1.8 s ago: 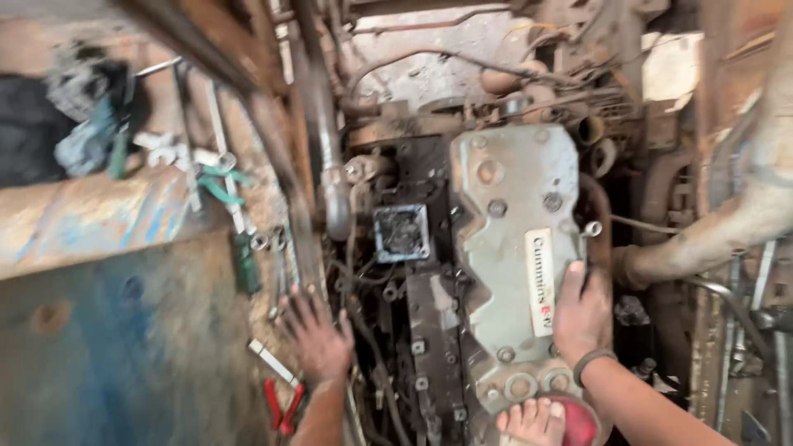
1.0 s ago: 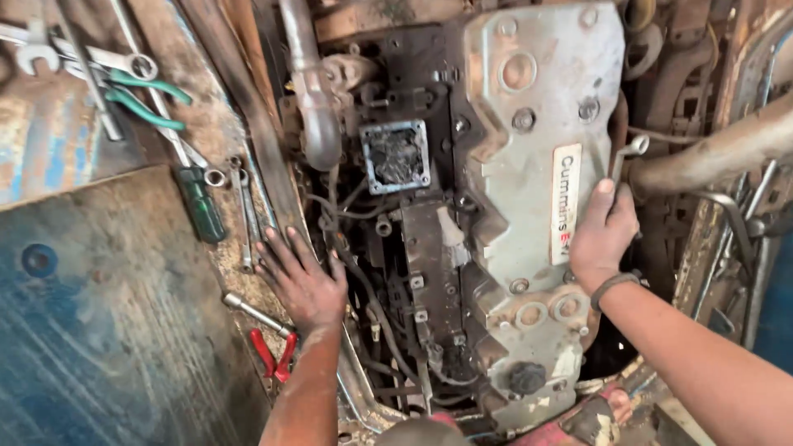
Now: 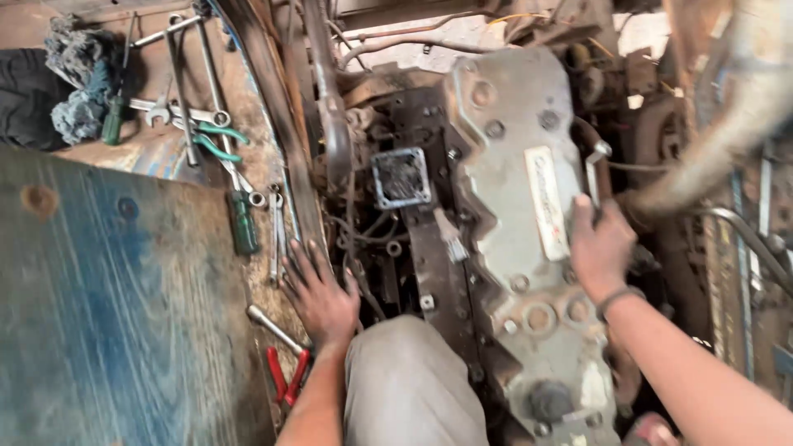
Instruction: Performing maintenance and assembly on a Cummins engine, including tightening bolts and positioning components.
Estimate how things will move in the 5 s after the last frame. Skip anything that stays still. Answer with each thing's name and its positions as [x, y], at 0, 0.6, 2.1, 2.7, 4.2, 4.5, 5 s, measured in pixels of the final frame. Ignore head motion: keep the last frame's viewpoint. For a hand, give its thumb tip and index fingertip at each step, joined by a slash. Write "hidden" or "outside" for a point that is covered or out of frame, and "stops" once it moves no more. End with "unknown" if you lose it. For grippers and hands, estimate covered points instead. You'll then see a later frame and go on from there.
long silver ring spanner: [592, 188] [588, 178] [571, 169] [563, 151] [670, 389] [687, 394] [714, 398]
left hand: [346, 271]/[308, 242] [348, 272]/[309, 243] [541, 288]/[537, 263] [549, 295]/[555, 259] outside/[668, 375] [661, 431]/[670, 367] [661, 412]/[675, 370]
right hand: [586, 198]/[593, 211] [587, 196]/[597, 197] [565, 183]/[569, 171] [566, 170]/[573, 157] [671, 424]/[675, 409] [667, 393]/[680, 393] outside/[775, 308]

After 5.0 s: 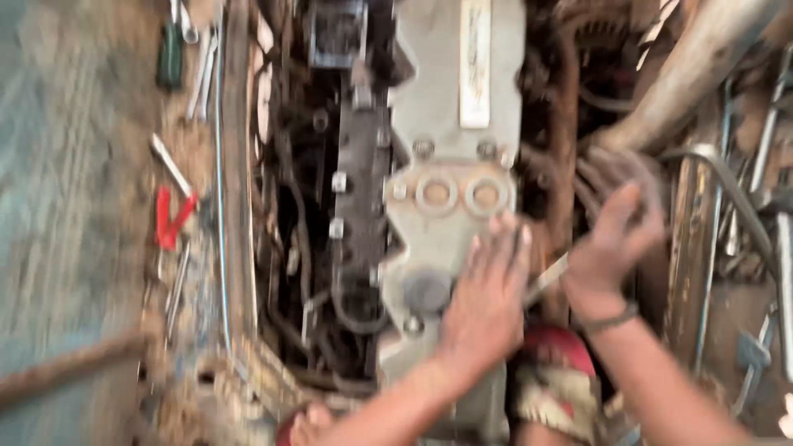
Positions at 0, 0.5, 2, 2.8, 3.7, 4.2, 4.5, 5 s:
long silver ring spanner: [556, 269] hidden [449, 384] [473, 271] [489, 411] [537, 290] [548, 268] [451, 245]
left hand: [510, 297]/[520, 231] [520, 244]/[520, 182] outside [448, 330]/[462, 290] [459, 367]/[488, 359] [484, 345]/[481, 325] [505, 317]/[492, 304] [389, 192]/[396, 191]
right hand: [635, 193]/[629, 161] [473, 121]/[483, 131] [636, 432]/[603, 363] [505, 216]/[461, 202] unknown

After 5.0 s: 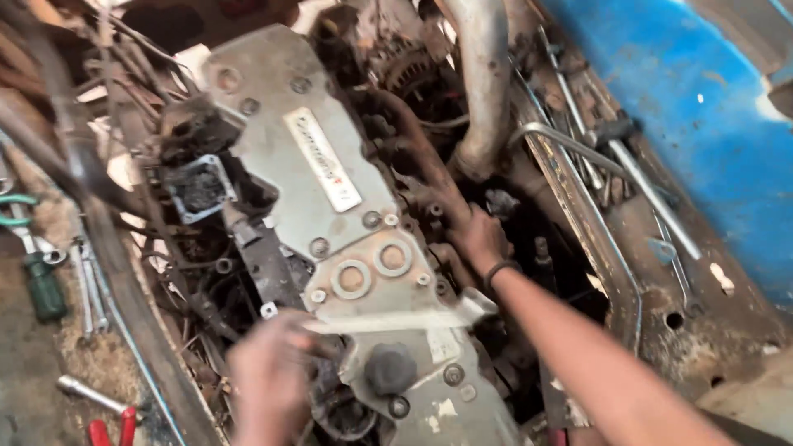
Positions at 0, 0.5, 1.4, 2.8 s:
long silver ring spanner: [387, 322] [292, 319] [454, 358] [469, 318]
left hand: [304, 324]/[311, 316] [200, 363]/[214, 361] [414, 395]/[403, 360] [437, 399]/[433, 379]
right hand: [448, 228]/[468, 213] [446, 228]/[460, 205] [448, 369]/[464, 384] [474, 347]/[483, 312]

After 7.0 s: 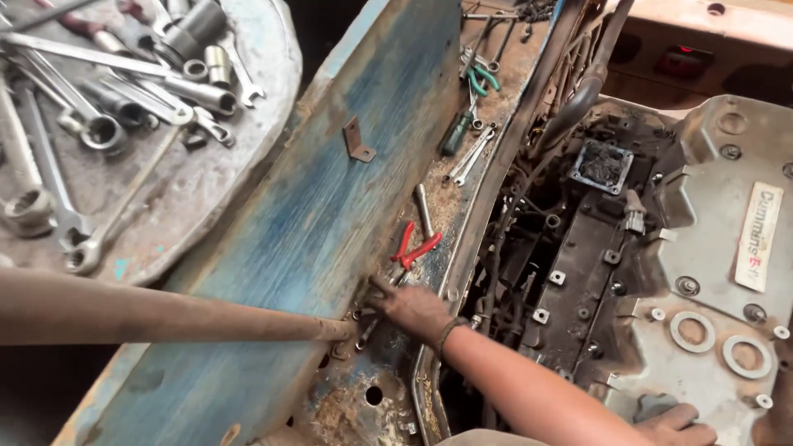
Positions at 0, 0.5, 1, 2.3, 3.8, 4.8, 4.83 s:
long silver ring spanner: hidden hidden hidden outside outside [680, 416] [684, 419]
red-handled pliers: [409, 253] [468, 163] [462, 165] stops
thin dark ring spanner: [372, 325] [441, 231] [431, 217] stops
short offset spanner: [372, 301] [403, 248] [429, 202] stops
right hand: [408, 310]/[362, 303] [463, 210]/[436, 202] [570, 273]/[535, 250] outside outside [705, 350]/[682, 350] [720, 354]/[694, 356]

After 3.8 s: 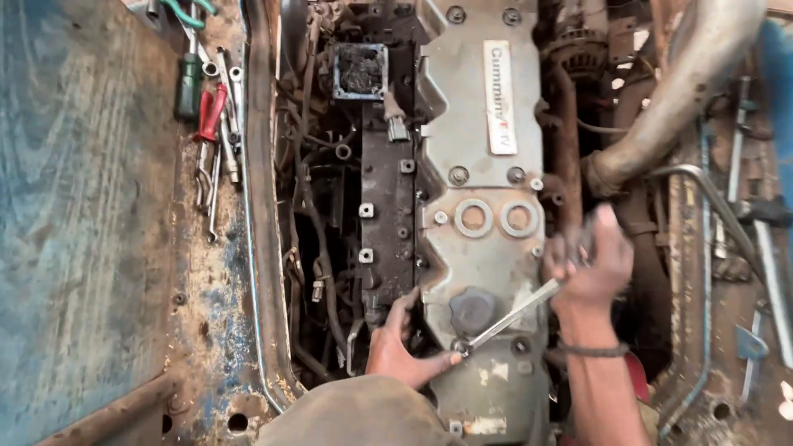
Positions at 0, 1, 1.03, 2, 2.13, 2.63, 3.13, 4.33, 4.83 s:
long silver ring spanner: [517, 311] [462, 277] [469, 275] [492, 260] [532, 240] [521, 254] [491, 275] [499, 283] [502, 285]
left hand: [459, 359]/[417, 294] [464, 350]/[406, 275] [465, 352]/[405, 278] [454, 377]/[449, 361] [457, 375]/[447, 363] [460, 375]/[452, 360] [462, 355]/[457, 345] unknown
right hand: [599, 216]/[584, 250] [458, 207]/[450, 214] [472, 202]/[462, 212] [451, 236]/[465, 228] [494, 209]/[502, 213] [492, 218]/[481, 230] [469, 244]/[467, 257] [479, 246]/[473, 257] [480, 248]/[474, 259]

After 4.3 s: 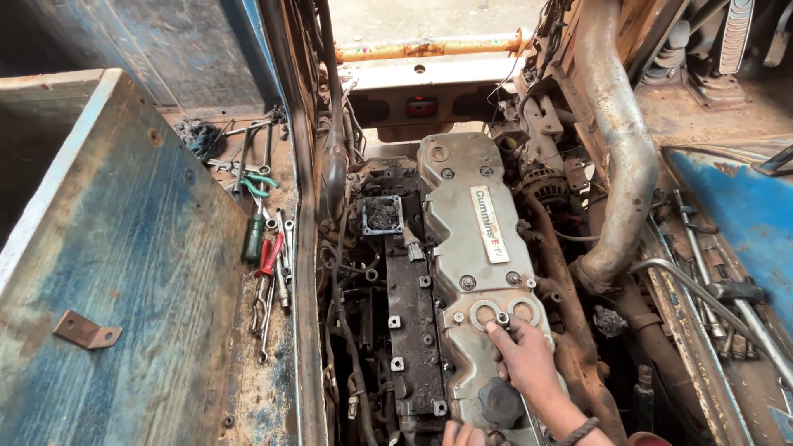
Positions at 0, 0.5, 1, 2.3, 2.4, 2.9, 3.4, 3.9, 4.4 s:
long silver ring spanner: [513, 357] [515, 357] [523, 389] [513, 377] [493, 381] outside [547, 429] outside outside
right hand: [490, 325]/[488, 336] [491, 327]/[489, 338] [529, 304]/[515, 332] [547, 304]/[534, 304] [491, 300]/[497, 304] outside [653, 427]/[627, 421] [386, 321]/[386, 320] outside

